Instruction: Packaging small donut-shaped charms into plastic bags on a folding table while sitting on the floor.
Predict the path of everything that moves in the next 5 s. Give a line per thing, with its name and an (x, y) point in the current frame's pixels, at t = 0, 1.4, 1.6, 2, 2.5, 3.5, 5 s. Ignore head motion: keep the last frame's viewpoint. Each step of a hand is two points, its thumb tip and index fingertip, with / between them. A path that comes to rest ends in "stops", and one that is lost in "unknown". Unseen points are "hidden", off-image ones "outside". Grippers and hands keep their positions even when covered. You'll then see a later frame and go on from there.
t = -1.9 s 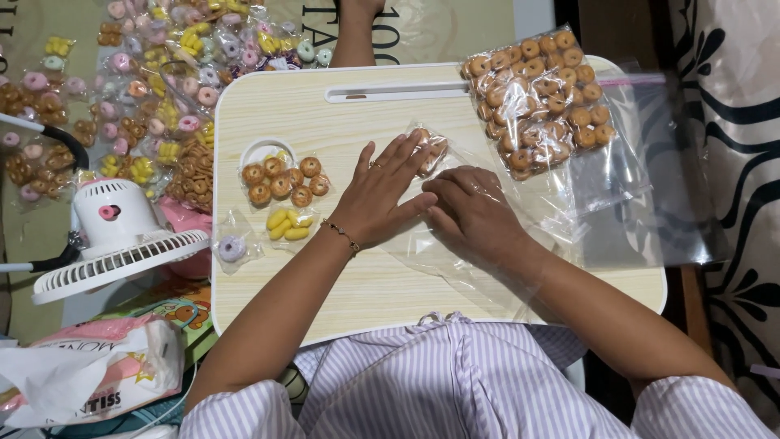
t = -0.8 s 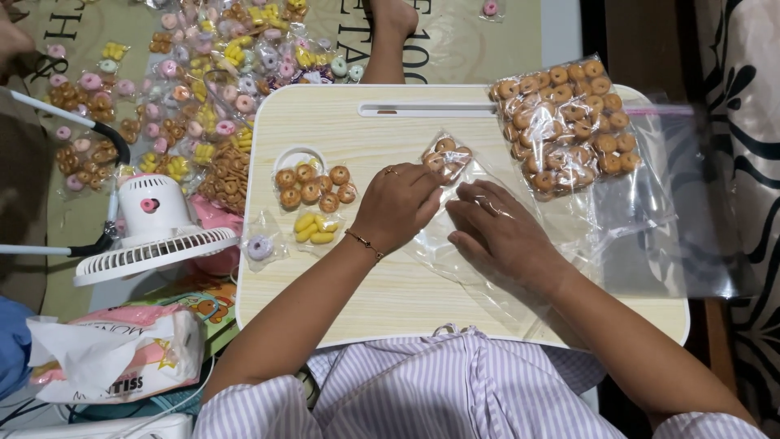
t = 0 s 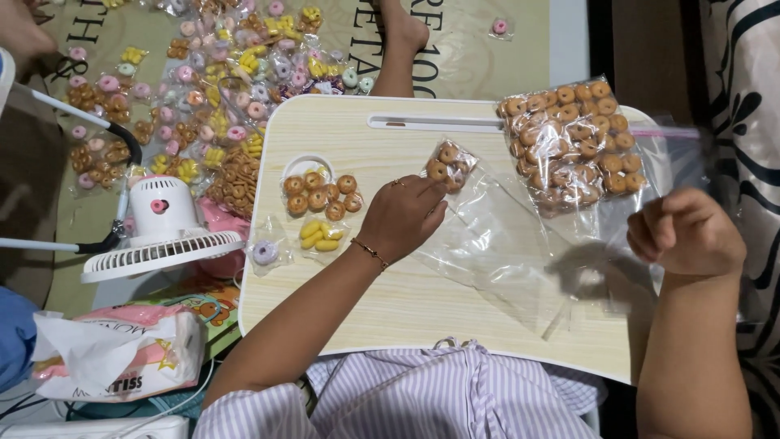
small packet of brown donut charms: (306, 193) (314, 181) (330, 185) (486, 239) (478, 234) (476, 240) (475, 241)
left hand: (440, 202)/(445, 187) (322, 192)/(307, 158) (352, 187)/(344, 177) (481, 250)/(489, 247) (475, 247)/(471, 244) (466, 240)/(462, 256) (467, 243)/(465, 255)
right hand: (703, 242)/(668, 221) (730, 157)/(718, 144) (725, 166)/(706, 151) (519, 242)/(490, 227) (487, 250)/(488, 234) (495, 237)/(486, 231) (496, 235)/(485, 230)

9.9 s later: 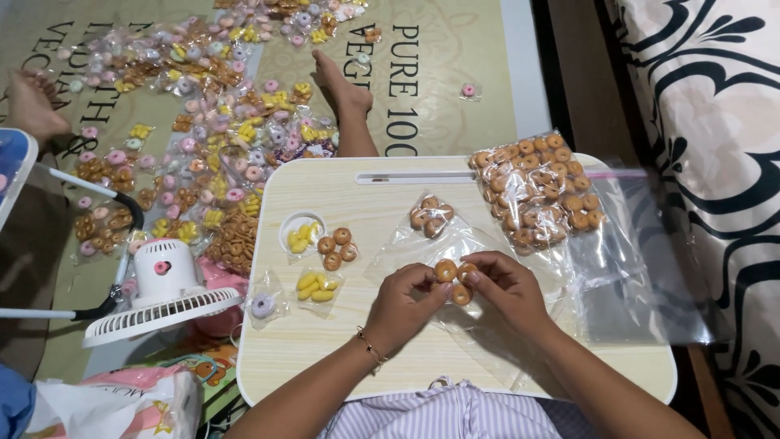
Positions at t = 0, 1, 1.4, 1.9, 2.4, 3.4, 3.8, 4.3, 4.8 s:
small packet of brown donut charms: (455, 282) (454, 280) (450, 279) (451, 283) (450, 283) (449, 278) (448, 277) (560, 233) (555, 277)
left hand: (452, 289)/(442, 292) (448, 285)/(437, 292) (446, 286)/(437, 291) (449, 291)/(437, 293) (447, 289)/(434, 294) (441, 286)/(430, 290) (442, 286)/(431, 289) (479, 333)/(485, 306) (484, 336)/(494, 302)
right hand: (468, 275)/(462, 259) (465, 275)/(460, 258) (465, 275)/(459, 257) (462, 273)/(457, 258) (460, 272)/(454, 259) (458, 268)/(451, 256) (457, 267)/(449, 256) (581, 232)/(589, 208) (564, 249)/(554, 250)

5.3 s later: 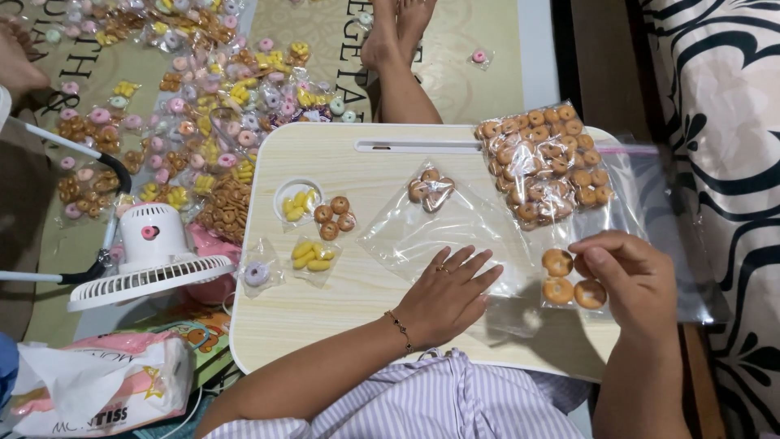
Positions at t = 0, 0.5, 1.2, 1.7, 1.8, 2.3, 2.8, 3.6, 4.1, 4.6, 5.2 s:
clear plastic bag: (462, 249) (464, 246) (463, 247) (462, 249) (462, 249) (465, 251) (462, 256) (469, 257) (467, 262) (473, 268) (477, 263)
small packet of brown donut charms: (574, 277) (540, 298) (496, 293) (496, 285) (493, 286) (466, 282) (422, 252) (425, 243) (420, 236) (423, 242) (424, 242)
left hand: (483, 299)/(495, 269) (483, 300)/(498, 266) (483, 300)/(499, 269) (482, 299)/(497, 271) (483, 300)/(497, 269) (408, 240)/(400, 197) (415, 248)/(399, 210) (419, 259)/(420, 222) stops
right hand: (591, 252)/(579, 248) (562, 296)/(552, 278) (533, 311)/(526, 280) (511, 310)/(507, 300) (503, 308)/(499, 298) (478, 307)/(463, 279) (435, 278)/(417, 244) (442, 261)/(440, 254) (440, 260)/(431, 250) (437, 268)/(430, 252) (441, 258)/(437, 228)

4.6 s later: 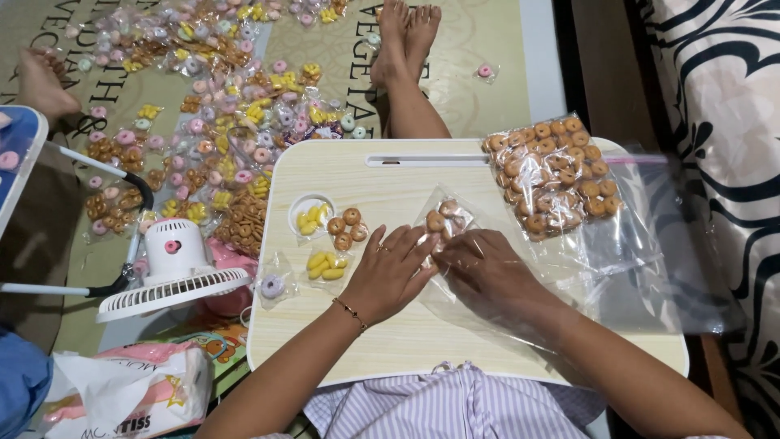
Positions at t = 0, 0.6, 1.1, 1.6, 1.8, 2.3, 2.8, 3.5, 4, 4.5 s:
left hand: (433, 272)/(438, 236) (431, 272)/(433, 233) (432, 272)/(434, 233) (433, 272)/(435, 233) (433, 271)/(435, 233) (432, 272)/(435, 233) (432, 273)/(433, 234) (432, 271)/(434, 232) (431, 269)/(434, 230) (411, 248)/(419, 227)
right hand: (447, 276)/(440, 261) (451, 266)/(446, 237) (449, 255)/(461, 230) (452, 258)/(465, 253) (447, 268)/(451, 251) (446, 263)/(445, 235) (448, 264)/(444, 234) (446, 264)/(445, 237) (442, 289)/(449, 281) (441, 280)/(430, 262)

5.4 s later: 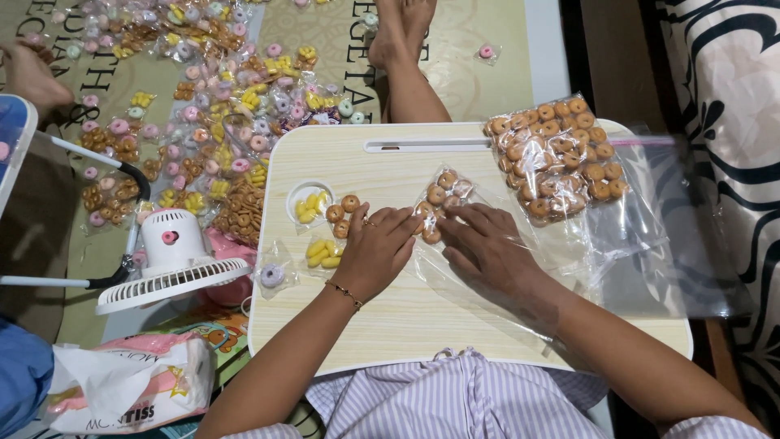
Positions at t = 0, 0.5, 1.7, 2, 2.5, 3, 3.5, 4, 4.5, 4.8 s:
left hand: (413, 239)/(421, 220) (411, 239)/(420, 219) (417, 241)/(420, 226) (413, 241)/(418, 222) (442, 260)/(444, 206) (503, 352)/(487, 341) (503, 391)/(534, 236) (500, 229)/(492, 166) (380, 172)/(369, 119) (358, 221)/(338, 192)
right hand: (445, 254)/(440, 222) (445, 252)/(439, 217) (469, 266)/(456, 227) (532, 276)/(502, 250) (664, 234)/(610, 176) (449, 407)/(423, 321) (551, 272)/(492, 346) unknown

